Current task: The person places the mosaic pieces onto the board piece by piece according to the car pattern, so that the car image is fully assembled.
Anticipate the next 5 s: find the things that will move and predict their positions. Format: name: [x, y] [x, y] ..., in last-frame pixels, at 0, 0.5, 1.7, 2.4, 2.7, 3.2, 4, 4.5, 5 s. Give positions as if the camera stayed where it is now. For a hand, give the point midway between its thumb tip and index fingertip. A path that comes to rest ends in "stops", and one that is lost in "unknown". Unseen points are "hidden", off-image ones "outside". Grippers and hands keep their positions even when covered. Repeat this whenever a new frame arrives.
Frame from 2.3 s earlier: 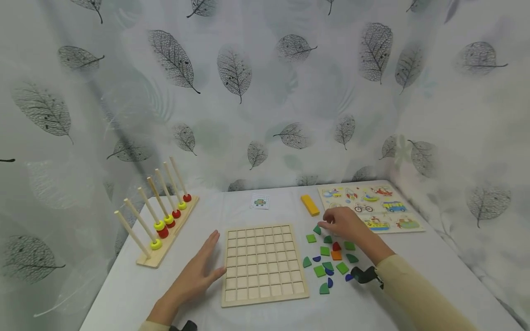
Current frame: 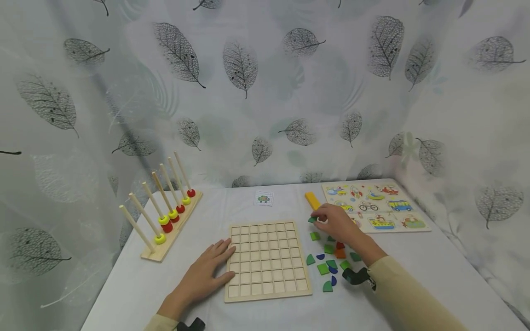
dark green quarter-circle tile: [312, 220] [300, 219] [272, 230] [258, 240] [255, 243] stops
right hand: [314, 221] [302, 222] [274, 232] [259, 241] [256, 243] [255, 248] [263, 241] [291, 225] [312, 225]

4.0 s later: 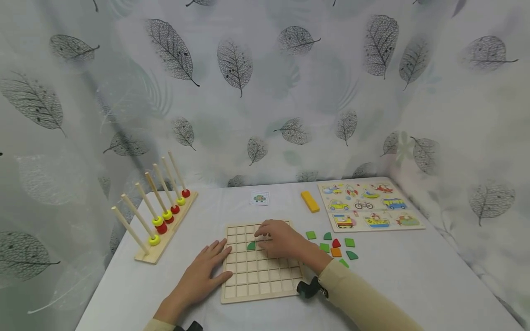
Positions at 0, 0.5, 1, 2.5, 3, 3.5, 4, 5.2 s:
light green square tile: [311, 234] [311, 234] [311, 234] [310, 236] [305, 232] [298, 230] [289, 230] [270, 235]
right hand: [259, 241] [287, 225] [308, 224] [311, 237] [307, 233] [300, 232] [291, 232] [273, 237]

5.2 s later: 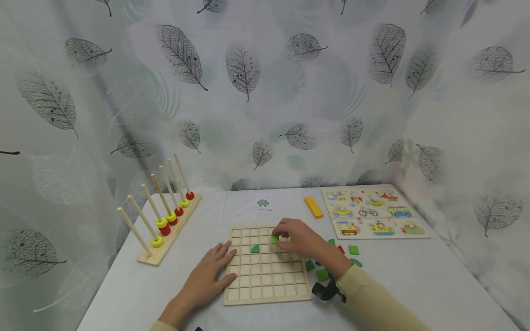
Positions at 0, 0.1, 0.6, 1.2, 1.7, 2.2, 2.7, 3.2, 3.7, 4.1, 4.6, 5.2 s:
light green square tile: [274, 239] [273, 240] [267, 244] stops
right hand: [276, 241] [274, 242] [269, 246] [266, 248] [266, 249] [273, 243] [298, 234] [321, 233] [332, 240] [329, 244] [327, 244] [325, 240]

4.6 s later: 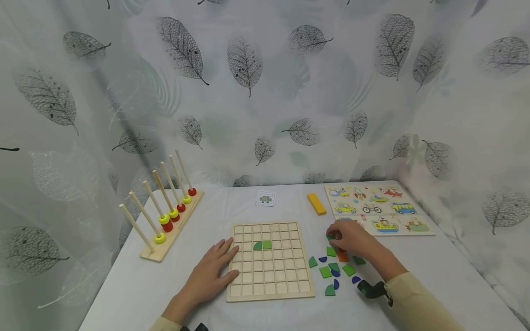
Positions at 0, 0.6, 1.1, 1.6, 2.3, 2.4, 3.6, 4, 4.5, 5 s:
dark green quarter-circle tile: [330, 236] [330, 234] [322, 232] [315, 230] [302, 228] [299, 228] [281, 238] [277, 241] stops
right hand: [330, 241] [328, 237] [321, 234] [315, 233] [303, 232] [300, 232] [279, 243] [276, 245] [277, 244] [290, 236]

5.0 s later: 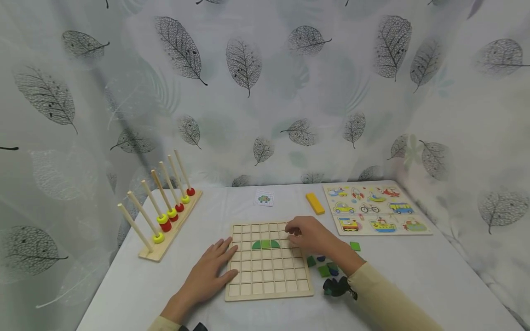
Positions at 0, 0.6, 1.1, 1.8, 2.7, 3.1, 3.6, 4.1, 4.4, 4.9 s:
dark green quarter-circle tile: [311, 261] [311, 261] [310, 261] [310, 259] [299, 242] [289, 240] [275, 239] [262, 241] [254, 244] [248, 251]
right hand: [289, 236] [310, 244] [312, 264] [311, 262] [301, 245] [291, 243] [278, 241] [264, 243] [256, 247] [250, 252]

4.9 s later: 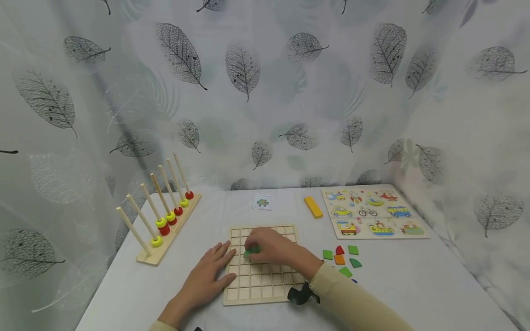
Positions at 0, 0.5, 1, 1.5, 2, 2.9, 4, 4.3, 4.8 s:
right hand: [249, 255] [245, 259] [245, 261] [246, 260] [267, 246] [315, 240] [328, 257] [328, 257] [326, 253]

